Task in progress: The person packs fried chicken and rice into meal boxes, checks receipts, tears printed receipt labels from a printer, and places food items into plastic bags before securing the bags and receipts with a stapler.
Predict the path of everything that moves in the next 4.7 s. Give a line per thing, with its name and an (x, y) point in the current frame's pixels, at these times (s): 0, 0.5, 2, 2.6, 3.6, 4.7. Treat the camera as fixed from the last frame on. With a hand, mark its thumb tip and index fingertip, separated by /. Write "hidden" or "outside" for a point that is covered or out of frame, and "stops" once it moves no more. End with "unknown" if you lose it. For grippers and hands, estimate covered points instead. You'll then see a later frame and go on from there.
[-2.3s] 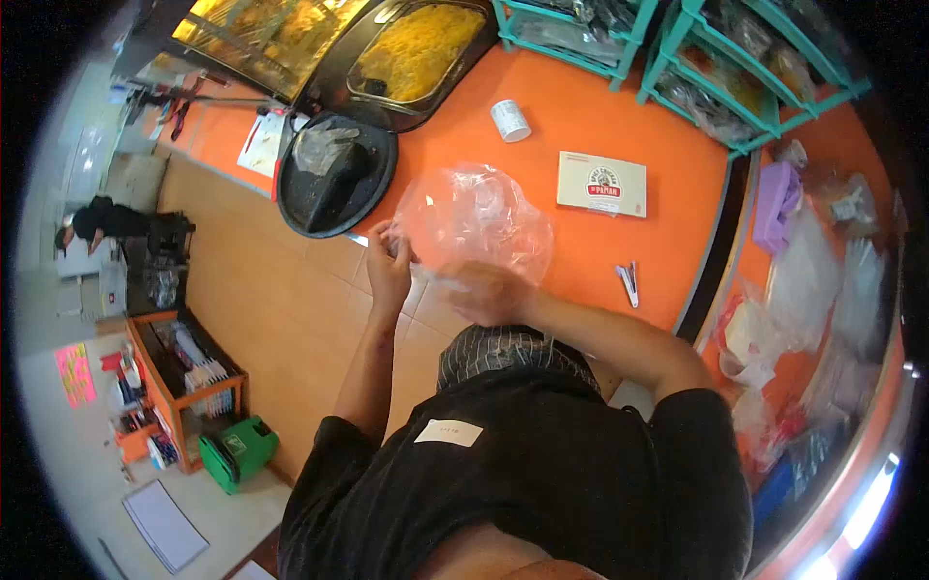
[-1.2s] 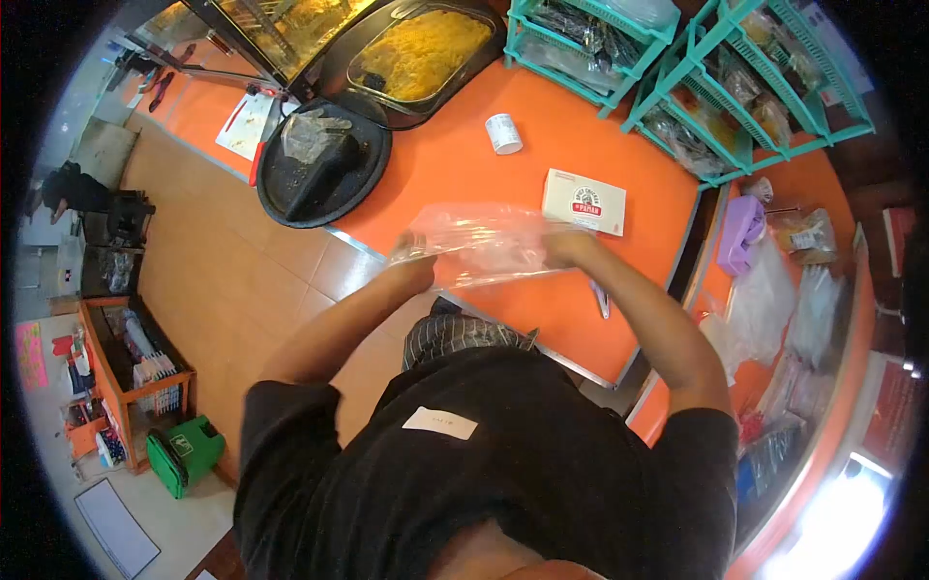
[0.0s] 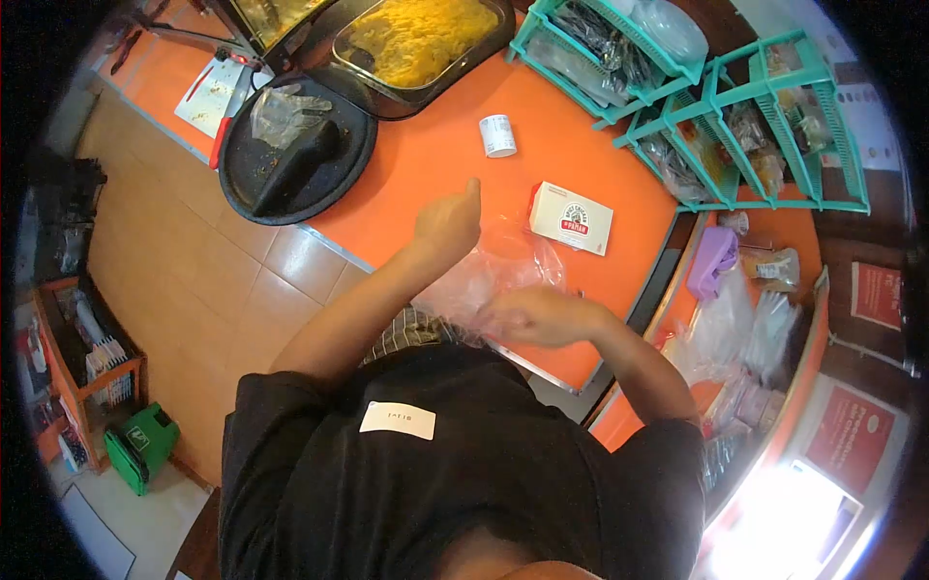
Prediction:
clear plastic bag: (493, 271) (503, 285) (444, 268) (440, 273) (478, 284) (525, 276)
white meal box with red logo: (570, 217) (569, 212) (401, 276) (420, 272) (449, 248) (495, 256)
left hand: (487, 236)/(467, 188) (461, 242)/(464, 210) (373, 233)/(377, 232) (372, 249)/(346, 152) (470, 273)/(493, 269) (450, 285)/(445, 216)
right hand: (512, 318)/(491, 307) (559, 235)/(561, 177) (392, 297)/(392, 239) (530, 334)/(547, 266) (469, 262)/(489, 235) (530, 259)/(519, 241)

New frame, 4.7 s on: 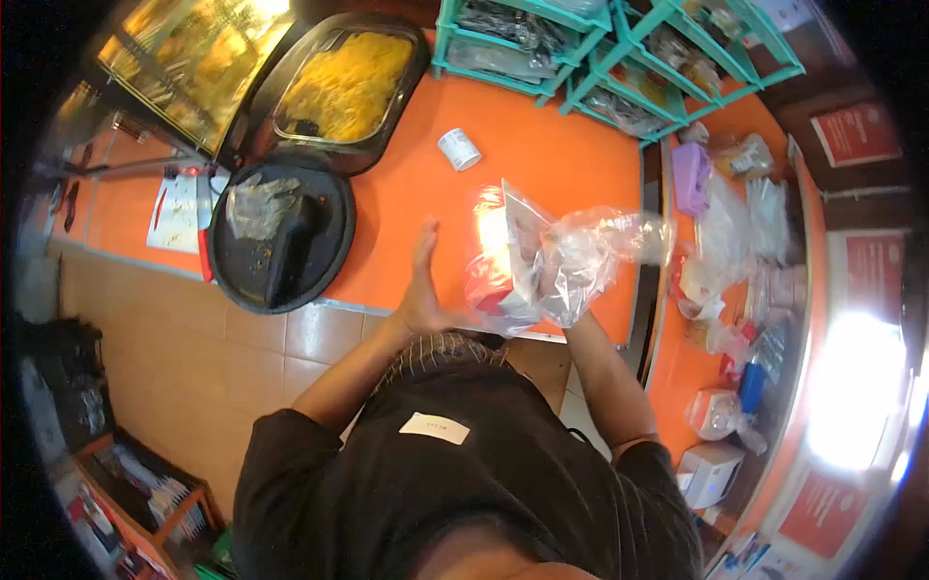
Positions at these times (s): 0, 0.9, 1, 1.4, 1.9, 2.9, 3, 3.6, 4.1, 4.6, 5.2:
clear plastic bag: (540, 261) (506, 265) (505, 264) (493, 270) (482, 281) (503, 276) (498, 276) (475, 274) (478, 276) (483, 281) (487, 269)
white meal box with red logo: (508, 254) (512, 271) (504, 261) (498, 262) (493, 266) (506, 261) (496, 262) (489, 261) (482, 261) (475, 262) (466, 257)
thin white cable tie: hidden hidden hidden hidden hidden hidden hidden (686, 178) (599, 230) (556, 242) (510, 257)
left hand: (484, 294)/(456, 235) (472, 256)/(493, 267) (455, 268)/(459, 259) (484, 284)/(487, 263) (481, 285)/(472, 278) (500, 280)/(494, 273) (488, 279)/(485, 274) (471, 281)/(469, 270) (472, 276)/(478, 268) (481, 290)/(484, 267) (478, 265)/(485, 256)
right hand: (538, 244)/(521, 233) (534, 268)/(533, 249) (522, 270)/(525, 256) (492, 288)/(489, 273) (700, 141)/(701, 141) (639, 116)/(639, 111) (656, 114)/(655, 109) (711, 186)/(709, 175) (612, 239)/(605, 232) (497, 277)/(494, 266) (477, 288)/(486, 271)

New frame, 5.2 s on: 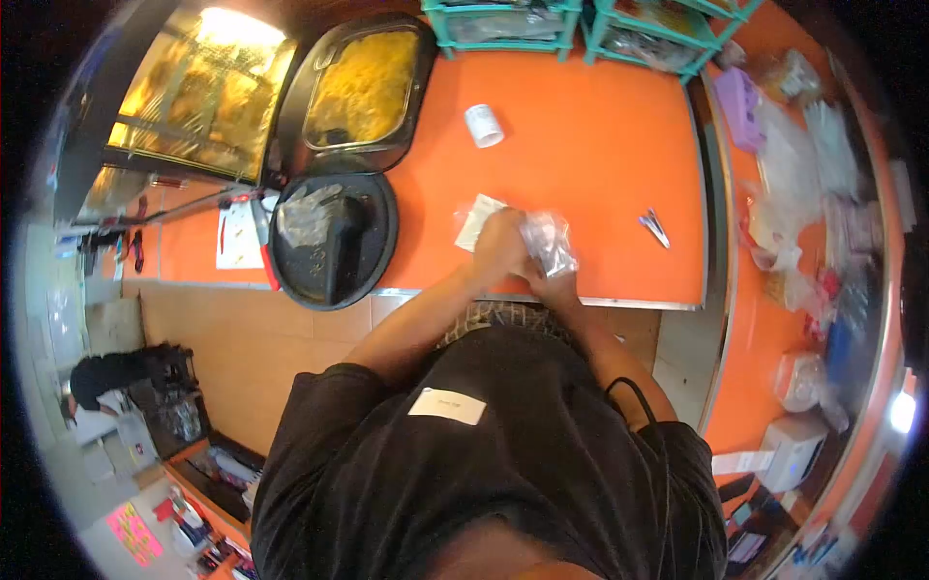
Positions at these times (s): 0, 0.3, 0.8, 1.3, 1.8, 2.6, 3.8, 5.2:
clear plastic bag: (528, 238) (514, 218) (525, 226) (520, 230) (522, 238) (515, 239) (502, 245) (496, 246)
white meal box with red logo: (493, 229) (535, 229) (557, 233) (551, 233) (542, 233) (518, 252) stops
curled paper receipt: (483, 125) (483, 125) (483, 125) (483, 125) (483, 125) (485, 125) (542, 268) (544, 271)
small metal stapler: (655, 228) (655, 228) (655, 228) (655, 228) (655, 228) (655, 228) (655, 228) (558, 245)
thin white cable tie: (547, 221) (529, 232) (532, 234) (530, 233) (540, 222) hidden hidden hidden
left hand: (521, 235)/(527, 225) (520, 217)/(519, 211) (532, 228)/(528, 220) (527, 229)/(525, 223) (520, 242)/(517, 231) (491, 141)/(480, 102) (553, 228)/(541, 232) (547, 242)/(545, 238)
right hand: (525, 258)/(532, 240) (544, 242)/(547, 230) (544, 232)/(541, 228) (537, 238)/(535, 234) (541, 231)/(537, 231) (602, 229)/(598, 237) (545, 265)/(537, 267) (558, 258)/(569, 249)

